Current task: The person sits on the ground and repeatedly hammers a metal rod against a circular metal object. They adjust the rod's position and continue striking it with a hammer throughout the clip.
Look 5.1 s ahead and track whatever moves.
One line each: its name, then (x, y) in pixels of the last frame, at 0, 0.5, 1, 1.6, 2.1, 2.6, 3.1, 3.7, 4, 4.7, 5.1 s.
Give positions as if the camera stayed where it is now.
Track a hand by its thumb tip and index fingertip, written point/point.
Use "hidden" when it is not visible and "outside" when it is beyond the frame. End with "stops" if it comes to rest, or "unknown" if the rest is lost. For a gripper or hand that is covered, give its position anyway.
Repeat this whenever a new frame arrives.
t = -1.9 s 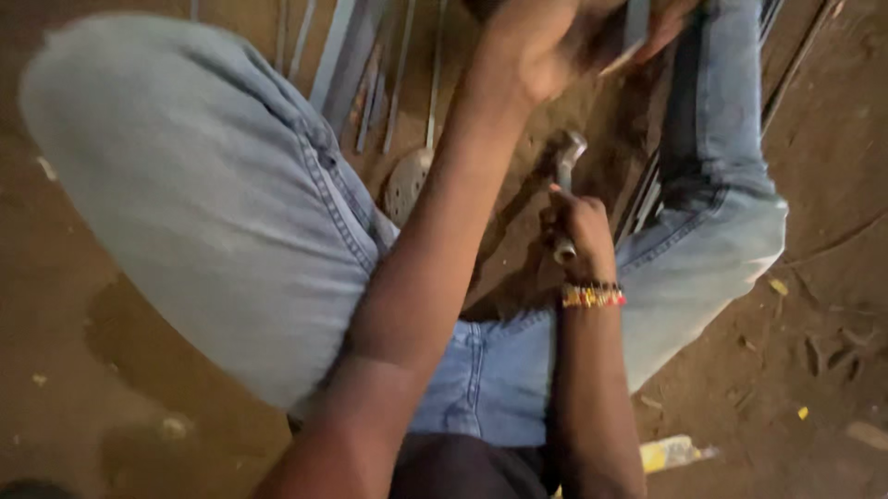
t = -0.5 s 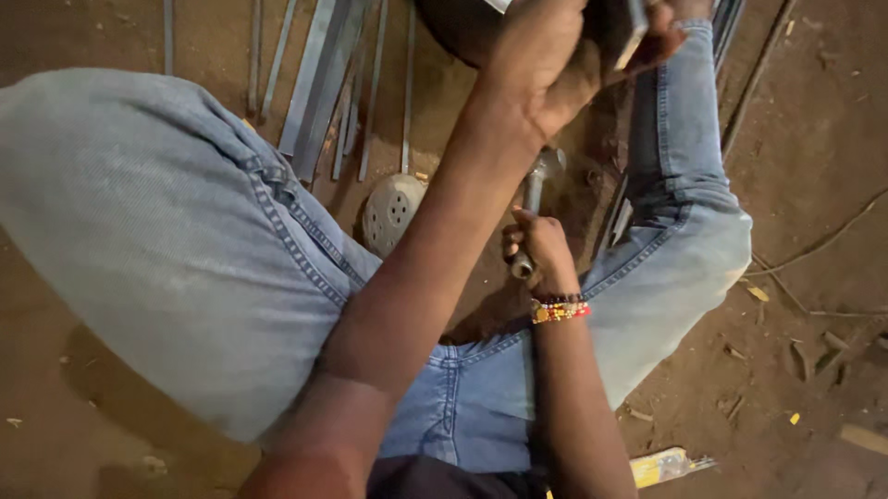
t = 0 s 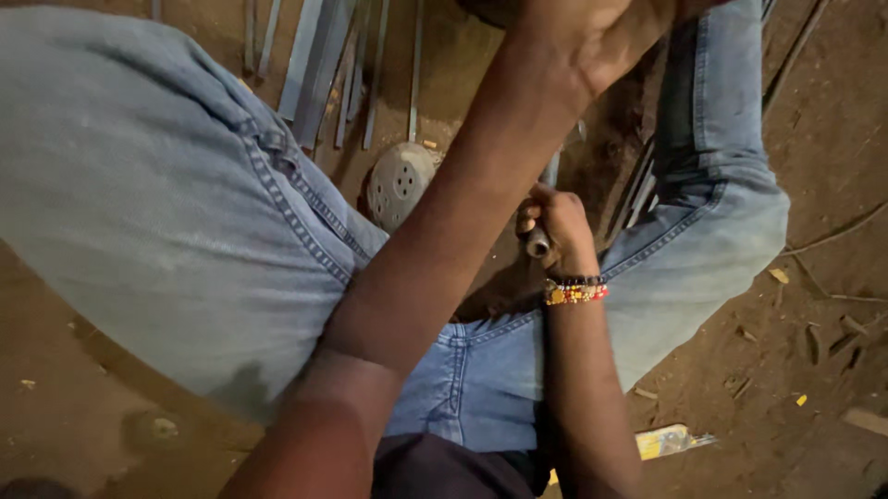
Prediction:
metal hammer with pipe handle: (549, 177) (546, 173) (538, 204) (543, 177) (541, 185) (543, 207) (548, 173) (540, 174) (549, 177) stops

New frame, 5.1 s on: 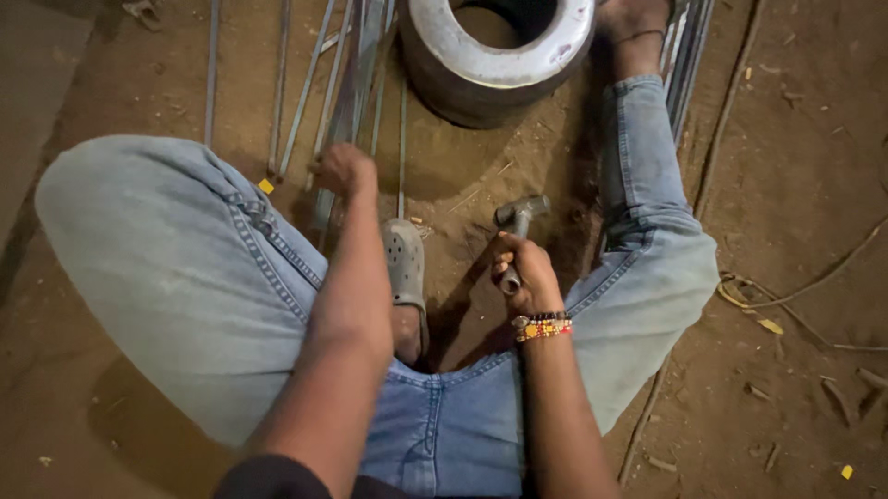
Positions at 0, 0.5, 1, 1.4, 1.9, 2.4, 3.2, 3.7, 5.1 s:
metal hammer with pipe handle: (519, 236) (520, 231) (527, 230) (700, 90) (611, 89) (629, 61) outside (578, 169) (511, 238)
flat gray metal bar: (355, 69) outside (499, 28) (494, 46) (480, 44) (482, 38) (482, 32) (476, 31) (521, 14)
left hand: (344, 147)/(338, 154) (412, 18)/(405, 6) (390, 98)/(394, 82) (393, 101)/(397, 91) (400, 90)/(403, 86) (402, 112)/(406, 95) (408, 87)/(411, 83) (420, 105)/(420, 95) (503, 6)/(542, 19)
right hand: (505, 236)/(507, 240) (509, 233)/(514, 240) (516, 232)/(512, 238) (639, 153)/(634, 154) (577, 119)/(584, 129) outside outside (542, 205)/(549, 217) (511, 239)/(503, 245)

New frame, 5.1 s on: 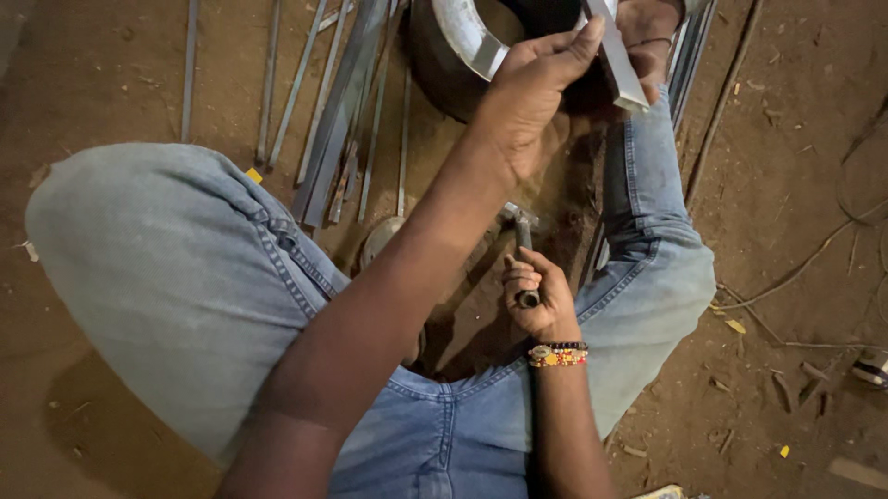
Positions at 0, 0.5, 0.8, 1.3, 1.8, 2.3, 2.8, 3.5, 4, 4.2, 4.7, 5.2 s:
metal hammer with pipe handle: (524, 247) (528, 248) (601, 191) (571, 62) (544, 214) (534, 237) (809, 138) (574, 194) (535, 247) (531, 246) (531, 241) (657, 72)
flat gray metal bar: (608, 39) (572, 58) (529, 31) (523, 37) (539, 51) (588, 48) (523, 60) (488, 47) (598, 33) (612, 34) (551, 66) (524, 78)
left hand: (593, 31)/(626, 45) (576, 65)/(588, 76) (494, 117)/(492, 121) (496, 121)/(493, 124) (539, 103)/(546, 116) (560, 9)/(587, 68) (511, 142)/(499, 164) (477, 125)/(469, 122) (575, 19)/(602, 26) (588, 8)/(608, 24) (552, 70)/(552, 105) (516, 143)/(509, 162)
right hand: (524, 247)/(517, 254) (523, 236)/(522, 251) (591, 245)/(583, 253) (575, 83)/(599, 61) (522, 238)/(522, 249) (525, 234)/(525, 244) (738, 170)/(716, 126) (546, 231)/(541, 250) (524, 248)/(528, 258) (521, 243)/(525, 255) (522, 238)/(524, 250) (615, 108)/(654, 90)

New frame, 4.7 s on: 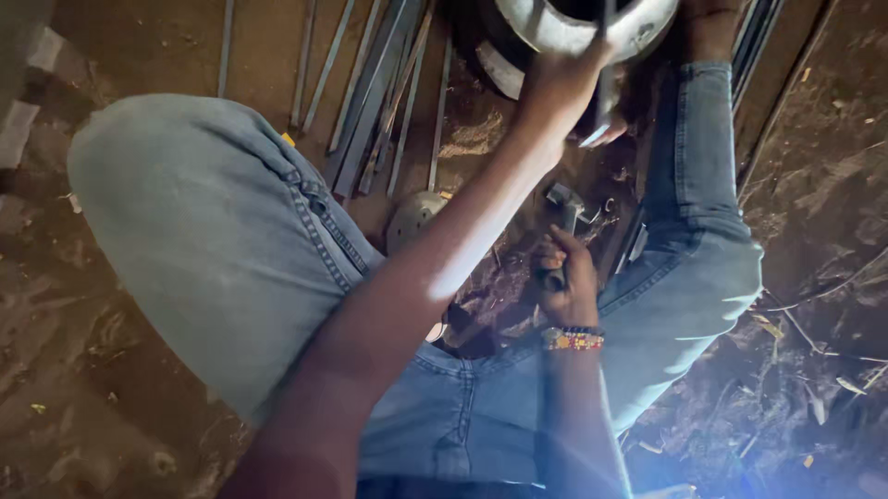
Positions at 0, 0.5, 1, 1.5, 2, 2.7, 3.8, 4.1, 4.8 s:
metal hammer with pipe handle: (565, 231) (727, 59) (657, 126) (558, 237) (672, 108) (600, 224) (580, 239) stops
flat gray metal bar: (606, 49) (574, 62) (600, 40) (655, 46) (560, 57) (546, 56) (692, 36) (696, 37) (589, 26)
left hand: (608, 53)/(603, 90) (558, 129)/(548, 148) (580, 87)/(580, 106) outside/(664, 24) (557, 98)/(550, 136) (525, 82)/(541, 120) (669, 12)/(688, 30) (662, 15)/(678, 21) (559, 31)/(538, 15)
right hand: (556, 228)/(556, 240) (675, 96)/(720, 78) (590, 196)/(603, 190) (550, 235)/(550, 246) (629, 169)/(625, 161) (580, 231)/(574, 246) (569, 231)/(566, 238) stops

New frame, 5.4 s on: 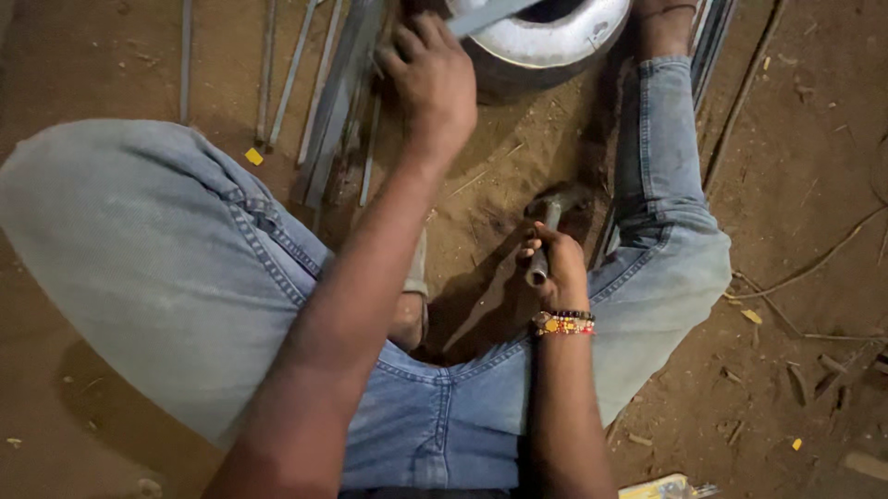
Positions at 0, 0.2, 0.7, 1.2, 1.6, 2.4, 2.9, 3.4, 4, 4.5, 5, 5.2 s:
metal hammer with pipe handle: (548, 229) (547, 227) (548, 227) (549, 229) (807, 134) (570, 193) (527, 225) (529, 229) (548, 184) (560, 42) (596, 38) (616, 122)
flat gray metal bar: (488, 14) (516, 36) (596, 2) (553, 10) (512, 14) (539, 7) outside outside outside (528, 28) outside outside
left hand: (455, 59)/(429, 26) (487, 121)/(480, 111) (602, 12)/(626, 43) (566, 33)/(585, 46) (485, 99)/(476, 85) (527, 97)/(529, 105) outside/(639, 4) outside/(612, 18) (521, 44)/(535, 95) (520, 75)/(517, 107) (517, 59)/(510, 88) (526, 54)/(531, 85)
right hand: (539, 225)/(538, 221) (537, 224)/(538, 224) (540, 220)/(539, 222) (547, 211)/(544, 225) (679, 171)/(650, 162) (548, 206)/(546, 224) (523, 214)/(522, 226) (524, 210)/(518, 221) (544, 194)/(530, 214) (568, 32)/(575, 36) (560, 75)/(567, 85) (571, 154)/(570, 170)

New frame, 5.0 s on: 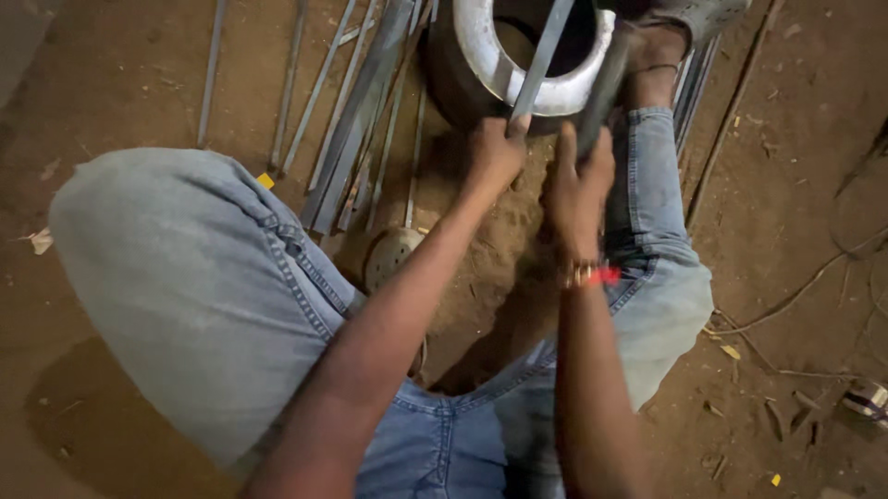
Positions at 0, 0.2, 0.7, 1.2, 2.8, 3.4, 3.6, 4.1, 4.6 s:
metal hammer with pipe handle: (599, 100) (616, 176) (531, 263) (531, 262) hidden (529, 260) stops
flat gray metal bar: (545, 53) (532, 46) (603, 75) (613, 89) (514, 101) (606, 108) (623, 100) (633, 97) (626, 104)
left hand: (521, 107)/(512, 133) (530, 104)/(533, 132) (595, 45)/(622, 75) (606, 42)/(622, 77) (516, 137)/(505, 166) (596, 68)/(621, 87) (597, 75)/(627, 80) (609, 68)/(617, 84) (612, 60)/(630, 87)
right hand: (565, 130)/(570, 137) (574, 203)/(571, 216) (518, 261)/(521, 269) (522, 257)/(527, 270) unknown

